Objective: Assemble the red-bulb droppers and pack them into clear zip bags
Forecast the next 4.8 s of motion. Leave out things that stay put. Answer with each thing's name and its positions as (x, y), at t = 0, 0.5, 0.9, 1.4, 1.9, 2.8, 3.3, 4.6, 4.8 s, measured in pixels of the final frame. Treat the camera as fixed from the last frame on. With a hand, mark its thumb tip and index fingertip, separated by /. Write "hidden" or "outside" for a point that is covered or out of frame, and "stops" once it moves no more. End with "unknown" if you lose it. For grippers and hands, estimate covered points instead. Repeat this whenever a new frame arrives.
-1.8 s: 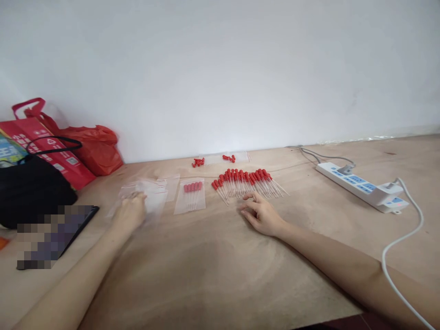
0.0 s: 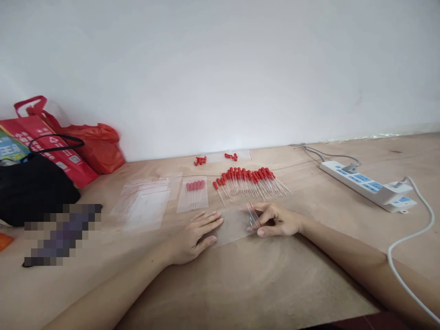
red-bulb dropper: (220, 192) (220, 192) (241, 193) (271, 193) (248, 210) (240, 219) (238, 220) stops
red-bulb dropper: hidden hidden hidden hidden hidden hidden hidden (248, 177) (268, 186)
left hand: (215, 238)/(225, 221) (215, 241)/(227, 225) (215, 242)/(227, 225) (215, 240)/(226, 220) (215, 239)/(221, 213) (215, 239)/(225, 222) (217, 238)/(225, 217) (215, 236)/(216, 232) (216, 237)/(220, 227)
right hand: (259, 236)/(250, 234) (226, 192)/(225, 192) unknown

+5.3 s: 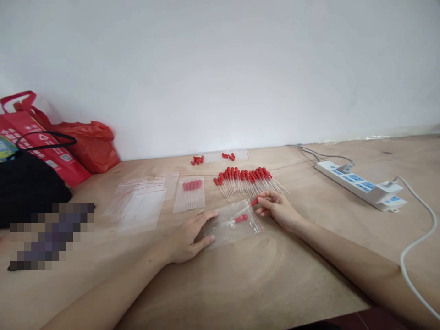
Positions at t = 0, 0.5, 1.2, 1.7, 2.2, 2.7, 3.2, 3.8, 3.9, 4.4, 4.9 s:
red-bulb dropper: (247, 207) (233, 217) (233, 217) (233, 218) (233, 218) (233, 218) (233, 218) hidden hidden hidden hidden
red-bulb dropper: hidden hidden hidden hidden (250, 178) (261, 177) (257, 196) (234, 214) stops
left hand: (212, 237)/(218, 215) (213, 237)/(220, 216) (213, 237)/(223, 222) (212, 237)/(224, 222) (213, 238)/(223, 224) (213, 238)/(221, 223) (213, 237)/(221, 222) (214, 236)/(221, 216) (214, 236)/(221, 216) (213, 236)/(216, 227) (214, 236)/(217, 227)
right hand: (257, 197)/(261, 198) (244, 212)/(242, 217) (246, 209)/(247, 212) (247, 202)/(253, 206) (246, 170)/(247, 172) (264, 158)/(264, 162) (265, 184)/(266, 190) (244, 208)/(249, 202) (243, 209)/(249, 203) (258, 180)/(260, 180) (256, 178)/(257, 171)

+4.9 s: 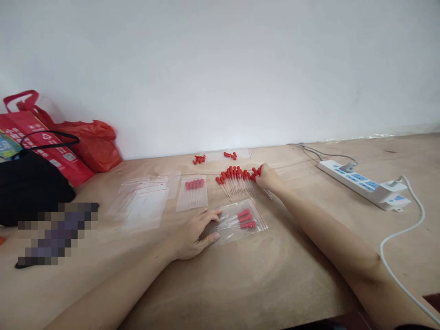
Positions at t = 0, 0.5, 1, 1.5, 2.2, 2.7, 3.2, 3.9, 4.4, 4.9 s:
red-bulb dropper: (261, 178) (268, 190) (243, 207) (235, 214) (235, 213) (235, 213) (235, 213) hidden hidden hidden
red-bulb dropper: hidden hidden hidden hidden (262, 181) (266, 172) (264, 192) (247, 212) (238, 216) (236, 217)
left hand: (217, 235)/(220, 225) (217, 234)/(223, 216) (217, 235)/(224, 215) (217, 234)/(224, 220) (217, 234)/(223, 224) (218, 236)/(225, 220) (217, 236)/(227, 223) (217, 236)/(227, 214) stops
right hand: (258, 177)/(259, 170) (267, 186)/(272, 180) (252, 203)/(255, 200) (247, 209)/(245, 214) (258, 183)/(260, 184) (263, 176)/(263, 179) (262, 188)/(271, 183) (253, 211)/(255, 208) (249, 209)/(249, 214) (248, 208)/(254, 216)

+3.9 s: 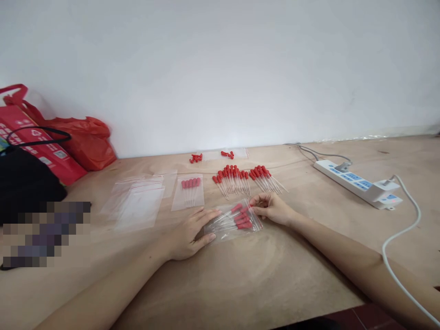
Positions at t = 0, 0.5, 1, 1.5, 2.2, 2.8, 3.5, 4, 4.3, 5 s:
clear zip bag: (232, 221) (232, 221) (231, 221) (231, 221) (221, 226) (186, 191) stops
clear zip bag: hidden hidden hidden hidden hidden hidden (138, 200) (228, 224) stops
red-bulb dropper: (243, 212) (235, 215) (233, 216) hidden hidden hidden hidden hidden hidden hidden
red-bulb dropper: hidden hidden hidden hidden hidden hidden hidden (279, 181) (276, 181) (279, 171)
left hand: (213, 235)/(222, 213) (213, 235)/(223, 213) (213, 235)/(222, 214) (213, 234)/(220, 215) (232, 209)/(228, 203) (180, 178)/(168, 170) (144, 200)/(142, 198) (226, 240)/(234, 220) (226, 244)/(235, 225) (225, 245)/(233, 227)
right hand: (249, 211)/(252, 207) (245, 208)/(245, 214) (244, 207)/(250, 215) (245, 205)/(251, 208) (241, 204)/(243, 205) (244, 202)/(245, 201) (246, 202)/(245, 202) (278, 178)/(278, 178) (274, 181)/(274, 180) (278, 175)/(275, 175)

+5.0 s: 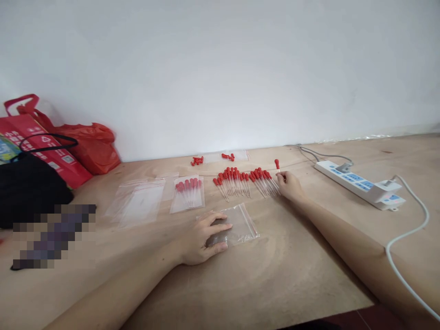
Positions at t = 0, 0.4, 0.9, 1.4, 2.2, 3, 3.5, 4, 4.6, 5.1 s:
red-bulb dropper: (279, 172) (266, 190) (258, 195) (259, 195) (244, 216) (234, 219) (233, 223) stops
red-bulb dropper: hidden hidden hidden hidden hidden hidden hidden (268, 182) (264, 173) (259, 195)
left hand: (225, 246)/(233, 229) (223, 247)/(232, 228) (224, 248)/(233, 228) (224, 247)/(233, 229) (225, 240)/(231, 219) (214, 241)/(219, 222) (215, 240)/(225, 224) (215, 245)/(225, 224) unknown
right hand: (278, 176)/(276, 176) (260, 193)/(275, 172) (257, 191)/(265, 179) (258, 190)/(266, 182) (245, 221)/(247, 219) (244, 220)/(241, 219) (250, 209)/(246, 210) (259, 177)/(265, 180) (261, 173)/(263, 178) (257, 192)/(264, 184)

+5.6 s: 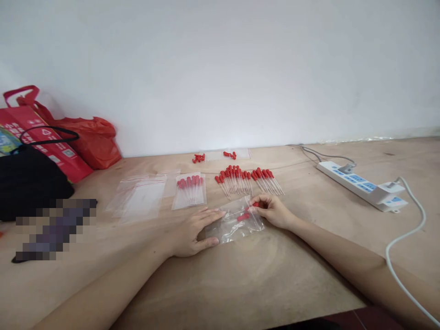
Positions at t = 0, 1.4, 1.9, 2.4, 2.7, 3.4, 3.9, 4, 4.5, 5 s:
red-bulb dropper: (247, 210) (233, 217) (233, 217) (233, 217) hidden hidden hidden hidden hidden hidden
red-bulb dropper: hidden (267, 181) (264, 191) (257, 196) (239, 211) (234, 212) stops
red-bulb dropper: hidden hidden hidden hidden hidden hidden hidden (270, 180) (267, 178) (267, 197)
left hand: (217, 242)/(227, 214) (217, 242)/(226, 220) (217, 242)/(226, 220) (218, 242)/(227, 219) (218, 242)/(226, 216) (217, 241)/(228, 216) (217, 241)/(228, 223) stops
right hand: (248, 210)/(250, 209) (260, 178)/(263, 184) (261, 187)/(266, 176) (262, 188)/(263, 186) (249, 204)/(250, 205) (245, 205)/(246, 210) (261, 181)/(259, 181) (263, 173)/(263, 172) (259, 164)/(261, 167) (277, 179)/(278, 185)

